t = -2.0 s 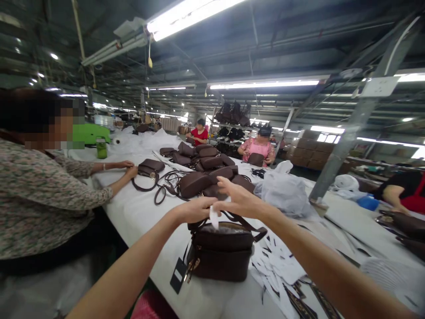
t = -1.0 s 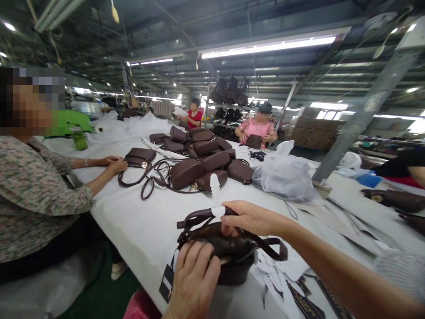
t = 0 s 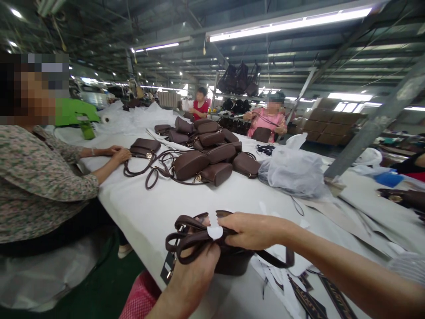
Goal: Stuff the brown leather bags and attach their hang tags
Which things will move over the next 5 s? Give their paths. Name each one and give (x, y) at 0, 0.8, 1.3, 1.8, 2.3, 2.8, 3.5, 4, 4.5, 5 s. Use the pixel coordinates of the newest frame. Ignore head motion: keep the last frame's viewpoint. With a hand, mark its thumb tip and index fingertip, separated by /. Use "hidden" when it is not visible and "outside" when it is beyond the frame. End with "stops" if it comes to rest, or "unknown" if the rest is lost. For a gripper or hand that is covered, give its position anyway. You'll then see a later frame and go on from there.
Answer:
brown leather bag: (219, 248) (209, 236) (213, 244) (219, 254) (219, 270) (234, 286) (237, 283) (235, 275) (236, 257) (231, 266)
right hand: (231, 241)/(217, 244) (236, 227)/(231, 235) unknown

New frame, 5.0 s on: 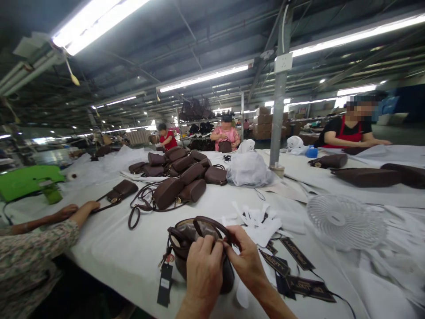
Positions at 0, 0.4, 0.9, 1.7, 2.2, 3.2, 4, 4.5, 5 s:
brown leather bag: (203, 253) (199, 256) (203, 256) (208, 253) (225, 265) (217, 262) (234, 260) (244, 259) (240, 253)
left hand: (220, 248)/(221, 245) (223, 254)/(224, 251) (222, 254)/(226, 242) (216, 241)/(220, 249) (198, 239)/(200, 248) (194, 253)/(198, 245) (228, 273)/(233, 260) (249, 275)/(239, 271) (255, 283)/(247, 270)
right hand: (225, 242)/(223, 234) (227, 249)/(228, 228) (226, 244)/(230, 233) (223, 254)/(223, 247) (248, 257)/(251, 259) (226, 255)/(213, 240) (248, 250)/(240, 247) (246, 242)/(248, 223) (240, 238)/(240, 229)

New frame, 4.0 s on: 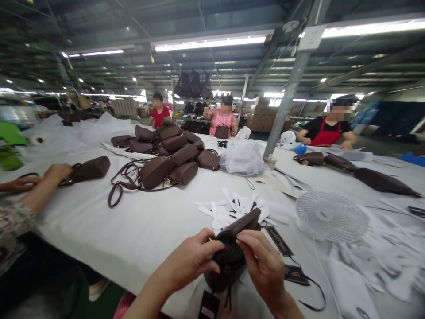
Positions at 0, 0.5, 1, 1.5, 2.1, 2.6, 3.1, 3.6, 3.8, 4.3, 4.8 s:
brown leather bag: (229, 253) (238, 251) (235, 244) (233, 238) (234, 243) (237, 249) (235, 247) (234, 248) (230, 250) (225, 250) (229, 249)
left hand: (221, 265)/(227, 251) (241, 266)/(232, 262) (246, 273)/(239, 261) (242, 258)/(250, 249) (227, 250)/(232, 246) (216, 240)/(222, 225) (225, 238)/(227, 222) (221, 225)/(220, 225) (211, 226)/(215, 220) (225, 272)/(228, 239) (219, 259)/(228, 238)
right hand: (245, 243)/(237, 239) (243, 235)/(247, 214) (240, 231)/(239, 221) (240, 235)/(243, 231) (239, 223)/(235, 226) (233, 224)/(237, 234) (232, 224)/(237, 233) (227, 224)/(232, 233) (225, 223)/(228, 229) (226, 228)/(230, 235) (229, 231)/(241, 242)

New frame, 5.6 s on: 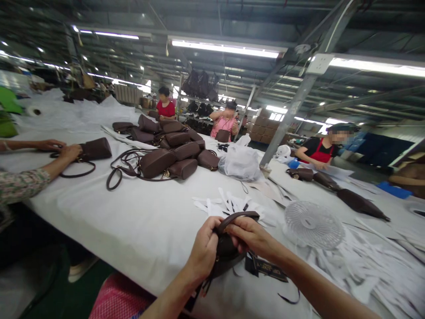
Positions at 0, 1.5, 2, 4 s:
brown leather bag: (227, 246) (198, 242) (205, 232) (316, 149)
left hand: (218, 236)/(226, 232) (193, 239)/(203, 219) (205, 245)/(203, 218) (153, 211)/(146, 197)
right hand: (224, 227)/(226, 238) (203, 224)/(210, 234) (201, 228)/(208, 237) (327, 143)/(338, 138)

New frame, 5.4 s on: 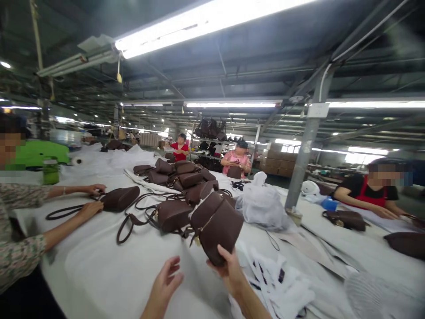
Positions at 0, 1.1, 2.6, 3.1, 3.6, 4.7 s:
brown leather bag: (217, 227) (222, 317) (219, 313) (212, 305) (220, 308) (225, 310)
black and gold hang tag: outside outside outside outside outside (310, 303)
left hand: (182, 270)/(180, 257) outside/(198, 282) outside/(261, 292) unknown
right hand: (219, 244)/(222, 236) outside (225, 287)/(211, 269) (214, 269)/(208, 255) outside (323, 303)/(330, 318)

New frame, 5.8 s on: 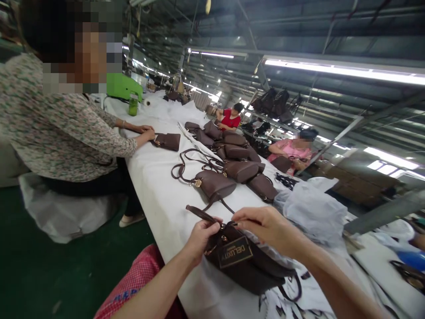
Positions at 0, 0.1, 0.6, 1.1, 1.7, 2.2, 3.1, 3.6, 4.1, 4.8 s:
brown leather bag: (244, 264) (241, 260) (238, 261) (240, 262) (242, 263) (242, 262) (232, 248) stops
black and gold hang tag: (234, 253) (235, 250) (234, 256) (234, 255) (237, 250) (233, 248) (256, 265) stops
left hand: (221, 225)/(222, 222) (220, 222)/(221, 220) (219, 219)/(219, 216) (215, 222)/(214, 216) (217, 231)/(223, 217) (220, 228)/(223, 215) (221, 224)/(219, 215) (218, 217)/(217, 218) stops
right hand: (240, 223)/(232, 226) (235, 221)/(229, 229) (229, 222)/(227, 228) (228, 222)/(226, 226) (229, 219)/(228, 224) (229, 219)/(225, 218) (222, 217)/(223, 225) (225, 218)/(224, 226) (225, 220)/(223, 228) (224, 217)/(220, 223)

